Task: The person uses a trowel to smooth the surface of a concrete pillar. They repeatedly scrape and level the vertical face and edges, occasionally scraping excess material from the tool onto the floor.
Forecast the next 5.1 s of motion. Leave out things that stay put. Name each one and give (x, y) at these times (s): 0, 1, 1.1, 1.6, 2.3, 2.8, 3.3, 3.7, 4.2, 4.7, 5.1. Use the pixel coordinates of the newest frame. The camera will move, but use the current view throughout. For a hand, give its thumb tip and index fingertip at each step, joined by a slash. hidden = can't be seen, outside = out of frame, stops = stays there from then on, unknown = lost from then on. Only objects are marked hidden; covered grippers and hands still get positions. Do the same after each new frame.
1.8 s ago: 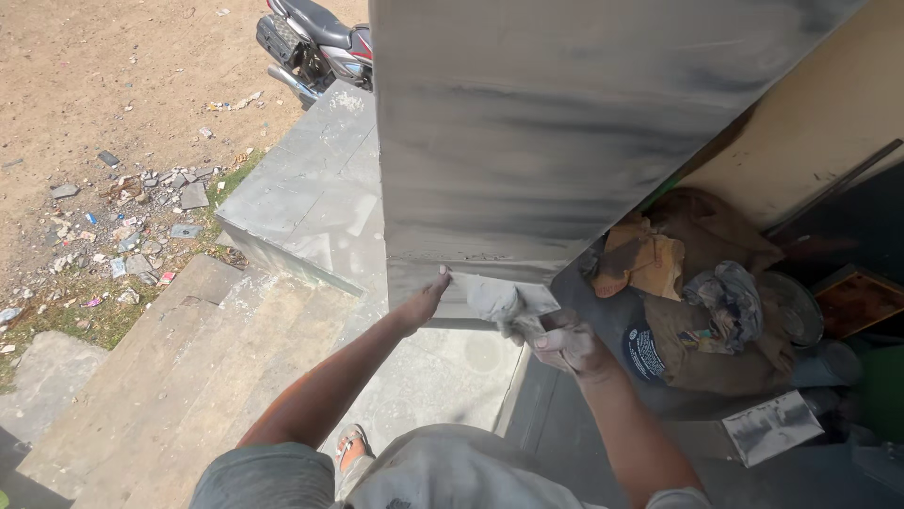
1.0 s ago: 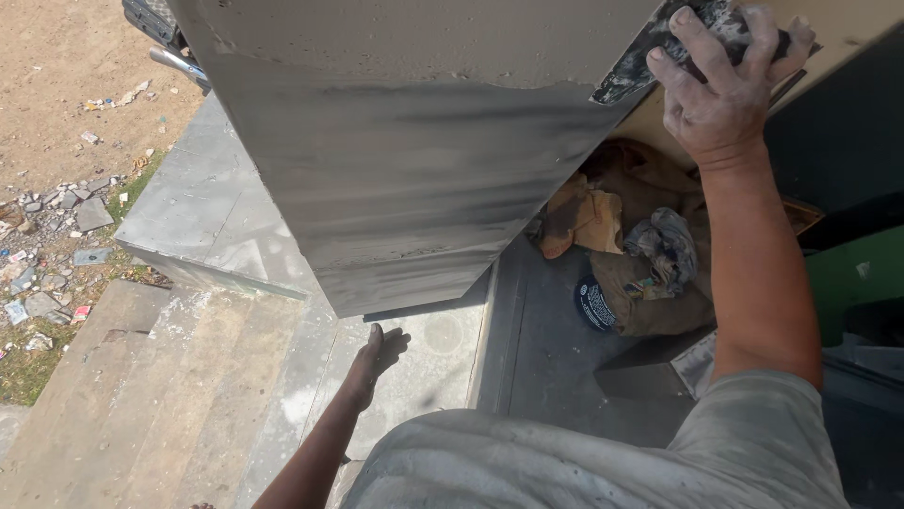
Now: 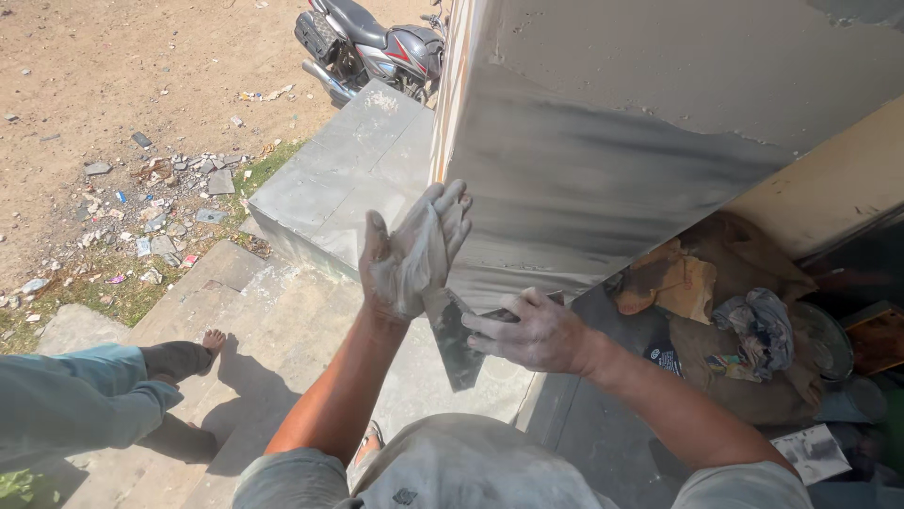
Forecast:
T-shaped metal putty trowel: (463, 332) (871, 156) (902, 161) (611, 369) (487, 272) (502, 93) (886, 210) (603, 353) (487, 343) (497, 295) (374, 259)
left hand: (366, 204)/(444, 180) (505, 269)/(554, 285) (530, 272)/(575, 287) (595, 287)/(608, 301) (428, 245)/(488, 236) (381, 232)/(446, 219) (525, 280)/(564, 282) (581, 302)/(593, 305) (355, 321)/(338, 322) (241, 425)/(225, 457) (270, 388)/(277, 396)
right hand: (492, 341)/(467, 336) (850, 196)/(846, 172) (886, 194)/(882, 171) (634, 381)/(593, 357) (516, 313)/(491, 290) (522, 154)/(519, 130) (852, 256)/(854, 225) (617, 365)/(592, 329) (510, 352)/(488, 325) (485, 274)/(515, 275) (349, 251)/(381, 240)

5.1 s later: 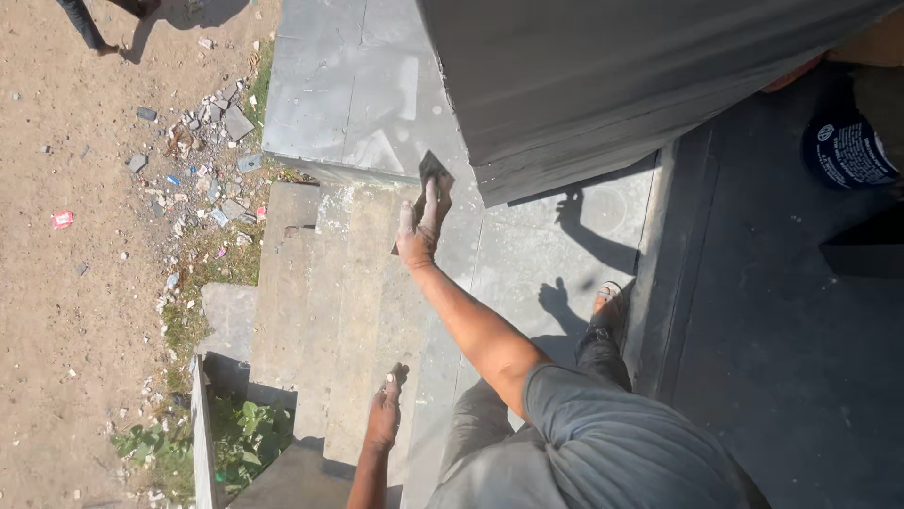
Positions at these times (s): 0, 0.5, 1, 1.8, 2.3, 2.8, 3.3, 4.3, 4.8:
T-shaped metal putty trowel: (429, 195) (567, 199) (696, 202) (602, 366) (613, 359) (564, 356) (512, 461) (460, 496) (472, 483)
left hand: (389, 368)/(400, 359) (461, 180)/(520, 100) (535, 221)/(657, 109) (494, 366)/(474, 372) (536, 463)/(532, 475) (496, 421)/(488, 421) (464, 412)/(483, 403) (478, 494)/(474, 494) (487, 502)/(489, 496)
right hand: (394, 199)/(426, 165) (625, 224)/(580, 197) (727, 253)/(709, 207) (624, 383)/(603, 355) (639, 376)/(616, 352) (582, 377)/(568, 360) (525, 452)/(515, 466) (509, 404)/(491, 378) (477, 442)/(462, 432)

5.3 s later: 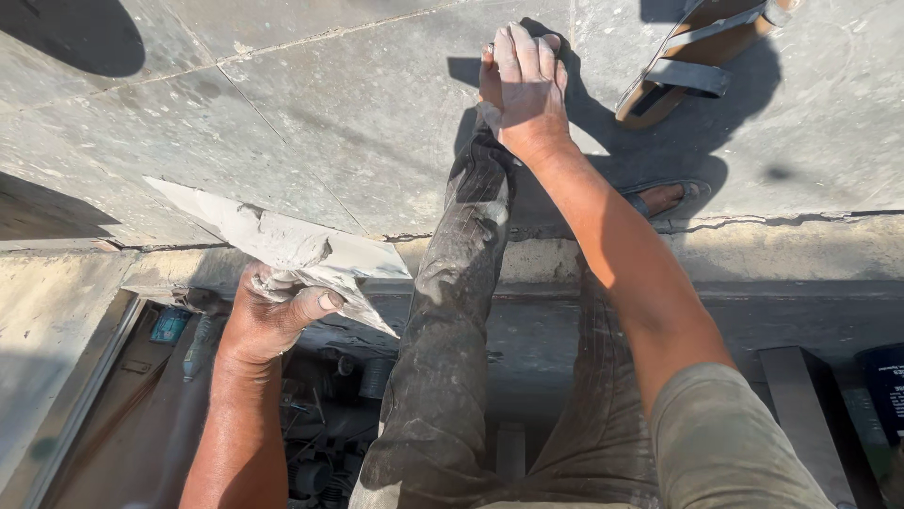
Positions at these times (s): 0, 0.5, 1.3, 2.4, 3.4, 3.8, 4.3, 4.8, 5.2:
T-shaped metal putty trowel: (294, 247) (307, 214) (332, 182) (385, 223) outside outside outside outside hidden
left hand: (335, 304)/(332, 270) (350, 268)/(344, 237) (374, 241)/(363, 208) (420, 280)/(412, 251) outside outside outside unknown
right hand: (473, 113)/(483, 40) (496, 69)/(492, 40) (490, 59)/(485, 21) (600, 138)/(615, 138) outside outside outside outside unknown

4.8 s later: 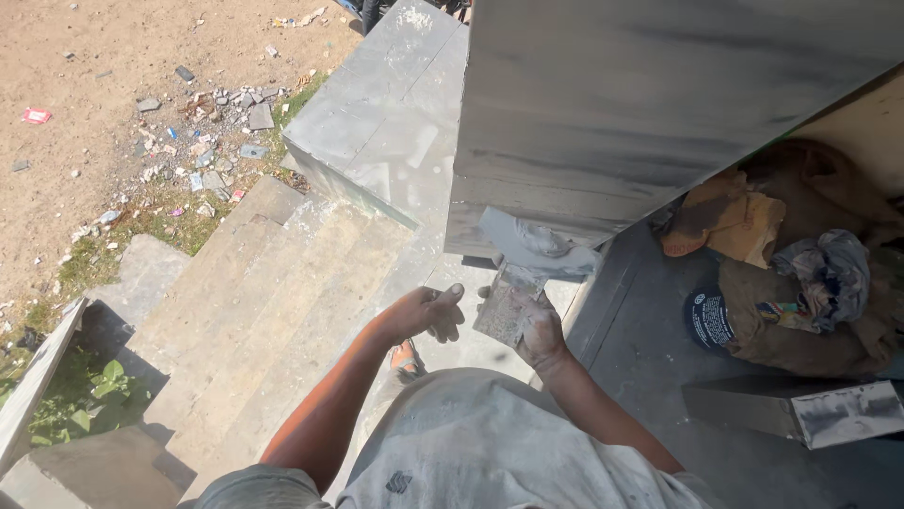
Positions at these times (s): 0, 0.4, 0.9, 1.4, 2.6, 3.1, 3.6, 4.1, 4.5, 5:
T-shaped metal putty trowel: (530, 266) (484, 245) (501, 148) (545, 171) (499, 113) (497, 292) (494, 251) (477, 178) (563, 188) (709, 231)
left hand: (456, 284)/(459, 308) (421, 209)/(511, 197) (247, 152)/(320, 113) (326, 279)/(364, 286) (372, 335)/(398, 348) (439, 306)/(456, 318) (444, 276)/(465, 276) (473, 291)/(488, 291) (486, 284)/(496, 288) (484, 277)/(504, 280)
right hand: (518, 293)/(504, 264) (512, 277)/(506, 249) (530, 177)/(508, 123) (503, 166)/(507, 144) (499, 111)/(517, 64) (492, 319)/(498, 296) (497, 281)/(484, 261) (494, 192)/(477, 184) (562, 203)/(556, 188) (713, 258)/(708, 238)

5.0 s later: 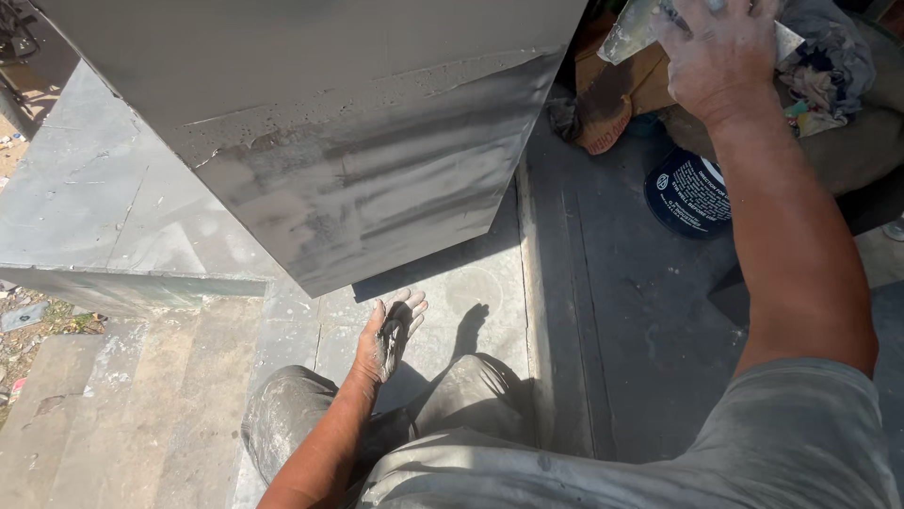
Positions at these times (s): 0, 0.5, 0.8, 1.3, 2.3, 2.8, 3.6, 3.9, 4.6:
T-shaped metal putty trowel: (664, 14) (447, 371) (436, 284) (399, 338) (385, 381) (488, 140) (226, 234) (417, 108) (427, 233)
left hand: (375, 295)/(412, 285) (406, 277)/(452, 286) (288, 294)/(355, 247) (415, 369)/(366, 325) (392, 284)/(363, 221) (393, 380)/(366, 328) (395, 383)/(380, 334) (411, 307)/(409, 261) (368, 244)/(348, 225)
right hand: (690, 57)/(669, 24) (479, 384)/(447, 365) (457, 321)/(432, 299) (443, 357)/(418, 343) (434, 374)/(387, 349) (500, 73)/(503, 80) (244, 276)/(186, 246) (433, 130)/(400, 117) (445, 275)/(427, 241)

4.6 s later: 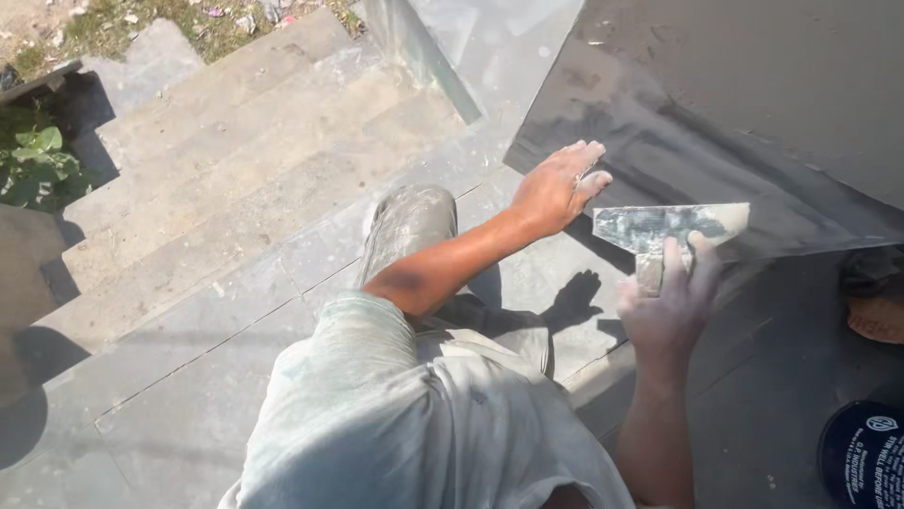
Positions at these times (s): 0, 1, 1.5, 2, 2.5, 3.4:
T-shaped metal putty trowel: (670, 233) outside outside outside (528, 308) (537, 261)
left hand: (610, 187)/(611, 155) (477, 183)/(521, 208) (527, 226)/(549, 257) (539, 210)/(576, 221) (586, 212)/(593, 218) (521, 202)/(569, 238)
right hand: (634, 275)/(662, 239) (679, 73)/(668, 27) (902, 219)/outside (902, 357)/outside (540, 345)/(534, 307) (523, 321)/(514, 288)

